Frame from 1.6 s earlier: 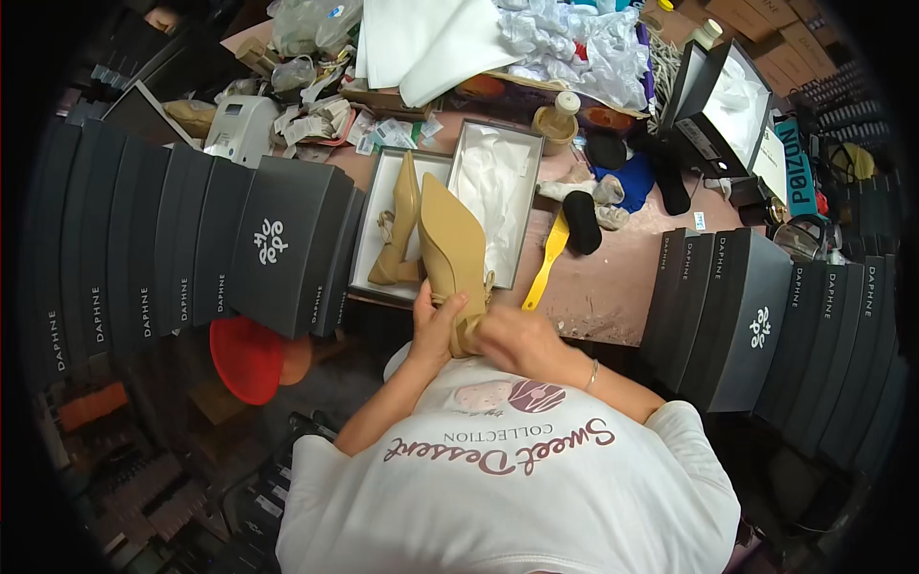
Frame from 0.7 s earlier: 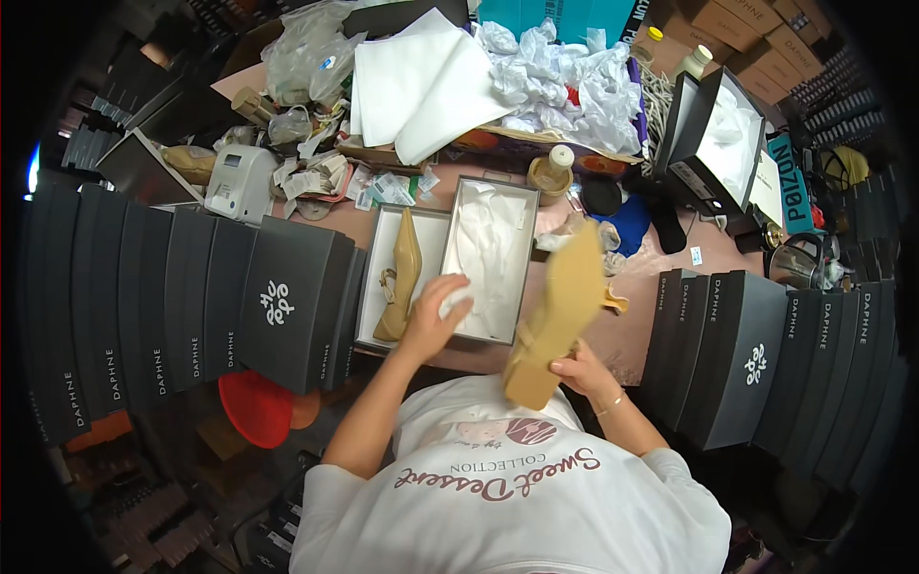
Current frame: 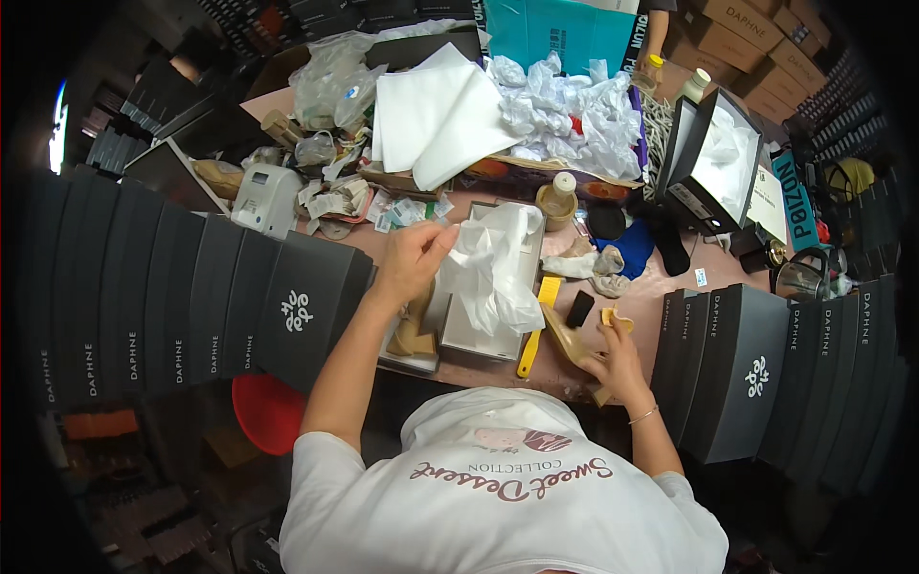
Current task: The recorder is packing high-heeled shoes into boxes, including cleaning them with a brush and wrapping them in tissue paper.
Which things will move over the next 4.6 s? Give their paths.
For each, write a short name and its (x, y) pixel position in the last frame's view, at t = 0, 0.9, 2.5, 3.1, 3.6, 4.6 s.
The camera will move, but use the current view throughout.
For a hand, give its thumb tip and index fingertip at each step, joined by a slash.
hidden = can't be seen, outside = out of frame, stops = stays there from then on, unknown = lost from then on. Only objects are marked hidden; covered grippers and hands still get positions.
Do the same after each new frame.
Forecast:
beige high-heeled shoe: (580, 354) (579, 364) (543, 359) (539, 387) (554, 324) (506, 312)
white tissue shoe bag: (491, 273) (472, 346) (518, 309) (514, 311) (552, 303) (507, 291)
left hand: (452, 241)/(442, 237) (435, 332)/(446, 315) (491, 313)/(494, 295) (511, 346)/(523, 331) (512, 392)/(528, 380) (484, 380)/(501, 362)
right hand: (587, 362)/(600, 326) (503, 373)/(499, 365) (573, 356)/(550, 332) (543, 387)/(537, 339) (555, 343)/(554, 317) (527, 327)/(524, 302)

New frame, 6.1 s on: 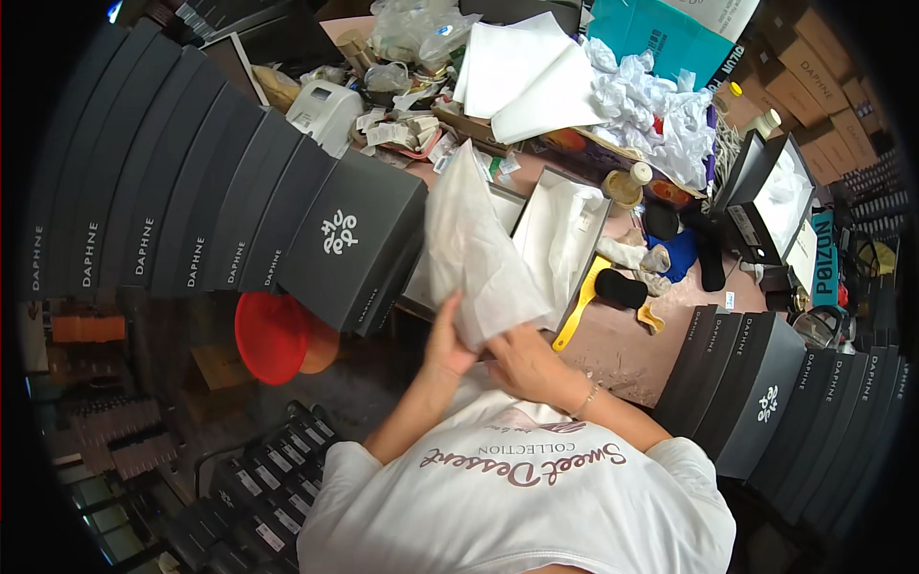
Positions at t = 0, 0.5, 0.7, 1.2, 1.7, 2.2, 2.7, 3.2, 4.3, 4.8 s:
beige high-heeled shoe: (481, 265) (650, 291) (664, 299) (553, 256) (535, 253) (534, 260) (533, 250) stops
beige high-heeled shoe: (462, 257) (462, 257) (462, 257) (462, 257) (462, 257) (462, 257) (462, 257) (462, 257) (494, 266) (590, 260)
white tissue shoe bag: (477, 251) (649, 287) (661, 297) (549, 252) (533, 246) (533, 256) (533, 248) stops
white tissue shoe bag: (563, 237) (563, 237) (577, 230) (417, 124) (470, 194) (470, 194) (464, 192) (392, 325) (460, 273) (473, 198)
left hand: (459, 290)/(477, 285) (572, 286)/(552, 249) (578, 261)/(570, 263) (432, 166)/(427, 152) (512, 305)/(512, 269) (495, 279)/(495, 243) (444, 238)/(436, 231) (365, 338)/(358, 319) (467, 277)/(475, 257) (423, 192)/(436, 164)
right hand: (491, 362)/(480, 321) (671, 309)/(667, 290) (676, 324)/(675, 305) (557, 283)/(558, 264) (550, 272)/(554, 265) (551, 279)/(557, 268) (459, 243)/(463, 236) (423, 330)/(432, 337) (512, 325)/(524, 250) (621, 287)/(580, 259)

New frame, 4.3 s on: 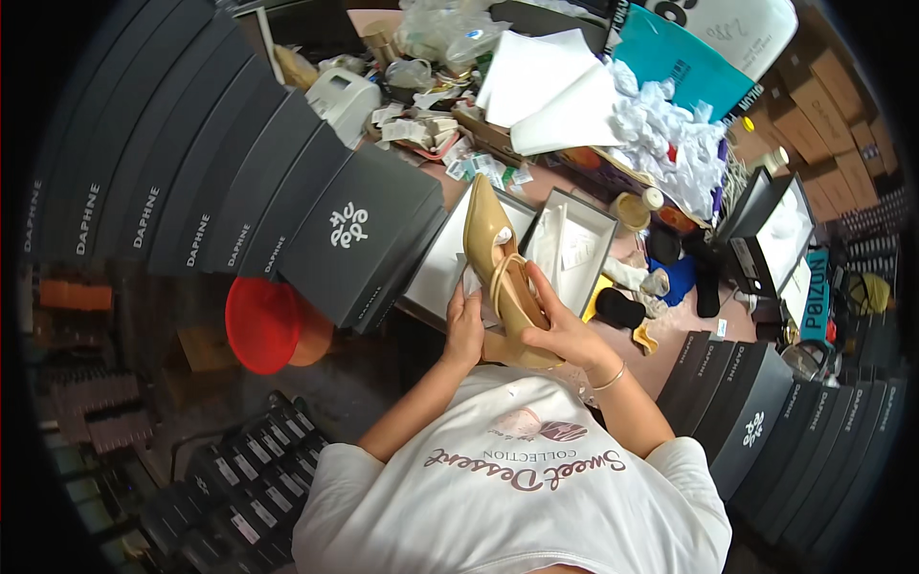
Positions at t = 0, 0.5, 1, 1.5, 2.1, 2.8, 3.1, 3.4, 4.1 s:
beige high-heeled shoe: (505, 276) (599, 277) (609, 328) (556, 311) (545, 298) (530, 278) (489, 260) (501, 267) (496, 305)
white tissue shoe bag: (468, 280) (491, 207) (552, 228) (552, 241) (541, 240) (530, 248) (499, 239) (511, 249) (503, 298)
left hand: (475, 284)/(483, 265) (442, 195)/(458, 168) (536, 201)/(539, 201) (497, 285)/(502, 268) (510, 298)/(534, 280) (495, 312)/(506, 293) (436, 255)/(440, 243) (449, 254)/(453, 241) (435, 338)/(453, 341)
right hand: (520, 335)/(533, 262) (625, 305)/(587, 275) (643, 366)/(599, 331) (551, 339)/(556, 289) (561, 290)/(540, 291) (541, 268)/(519, 272) (533, 285)/(543, 258) (560, 255)/(560, 232) (456, 391)/(439, 377)

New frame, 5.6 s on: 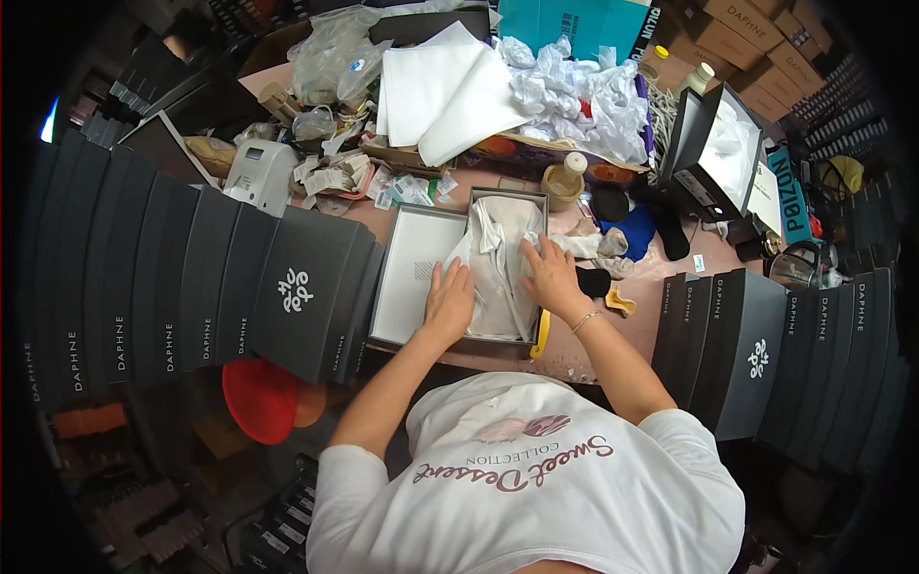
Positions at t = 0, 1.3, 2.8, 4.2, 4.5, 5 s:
beige high-heeled shoe: (495, 273) (492, 302) hidden hidden hidden hidden
white tissue shoe bag: (495, 270) (493, 299) hidden hidden hidden hidden
dark gray shoebox base: (504, 268) (494, 303) (733, 442) hidden hidden hidden
dark gray shoebox lid: (418, 277) (434, 265) (699, 382) hidden hidden hidden
dark gray shoebox lid: (304, 293) (304, 293) (304, 293) hidden hidden (319, 275)
left hand: (469, 297)/(471, 271) (394, 335)/(409, 324) (644, 377)/(668, 362) unknown
right hand: (527, 281)/(528, 243) (521, 308)/(522, 283) (688, 489)/(747, 426) unknown

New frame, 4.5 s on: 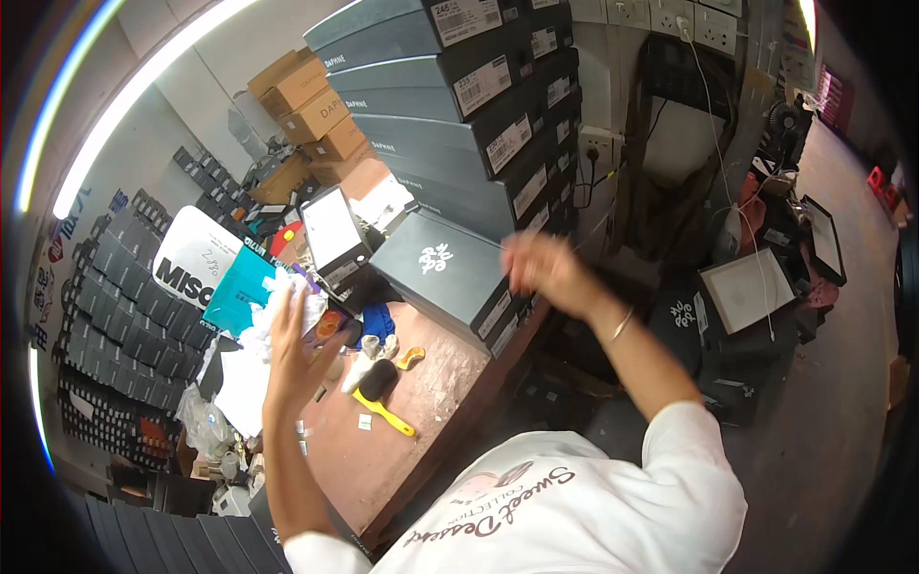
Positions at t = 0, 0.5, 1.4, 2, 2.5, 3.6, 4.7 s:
dark gray shoebox lid: hidden (292, 525) (333, 454) (288, 522) stops
dark gray shoebox base: hidden (323, 522) (339, 467) (342, 459) (333, 460) stops
black high-heeled shoe: hidden hidden hidden (363, 472) (357, 471) (333, 507) (353, 514)
crumpled white stuffing paper: hidden hidden hidden (325, 467) (325, 467) (317, 467) (357, 482)
left hand: (334, 338)/(299, 289) (288, 533)/(278, 543) (324, 488)/(340, 481) (319, 528)/(300, 520) (381, 479)/(380, 474) (319, 481)/(324, 470) (322, 518)/(344, 502)
right hand: (518, 267)/(507, 257) (379, 480)/(380, 475) (359, 436)/(368, 446) (366, 443)/(349, 435) (360, 446)/(355, 443) (341, 459)/(327, 466) (341, 470)/(343, 464)

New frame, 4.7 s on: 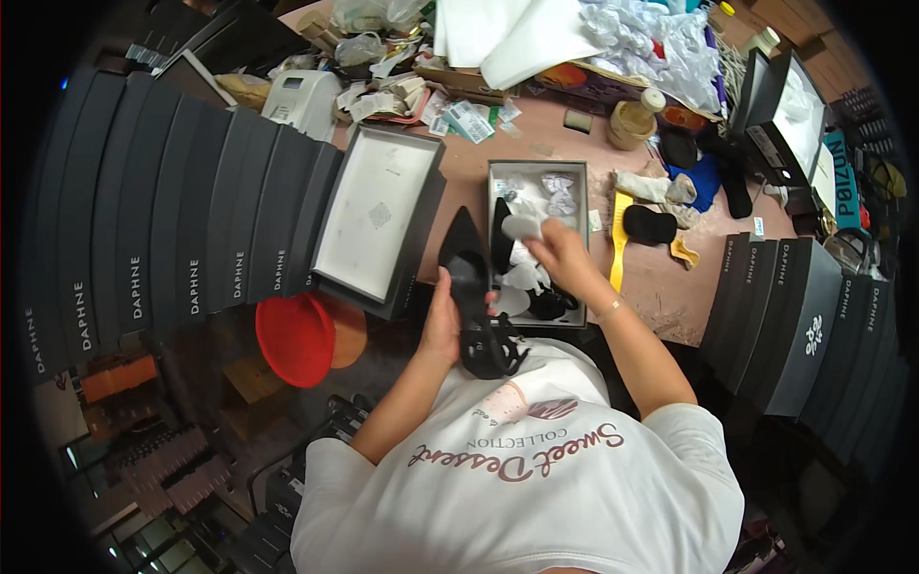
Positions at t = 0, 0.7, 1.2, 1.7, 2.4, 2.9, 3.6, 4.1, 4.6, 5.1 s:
black high-heeled shoe: (472, 294) (455, 312) (467, 301) (465, 302) (455, 305) (491, 294) (497, 304) stops
white foam shoe insert: (521, 227) (440, 280) (458, 270) (464, 271) (445, 275) (484, 263) (490, 270) stops
white foam shoe insert: hidden hidden hidden hidden hidden (540, 240) (491, 304) (496, 298) (487, 305) (488, 287)
crumpled white stuffing paper: (523, 277) (513, 279) (549, 274) hidden hidden hidden hidden hidden hidden hidden
left hand: (440, 267)/(481, 274) (439, 293)/(454, 295) (453, 280)/(481, 287) (463, 280)/(487, 290) (442, 284)/(472, 289) (477, 275)/(506, 280) (473, 281)/(508, 291) (461, 276)/(514, 284) (458, 277)/(512, 286) (467, 275)/(514, 279)
right hand: (526, 247)/(532, 239) (526, 280)/(525, 263) (554, 280)/(555, 280) (670, 382)/(671, 382) (530, 212)/(532, 207) (559, 264)/(564, 255) (510, 325)/(507, 317) (517, 321)/(515, 309) (513, 328)/(508, 320) (499, 305)/(499, 301)

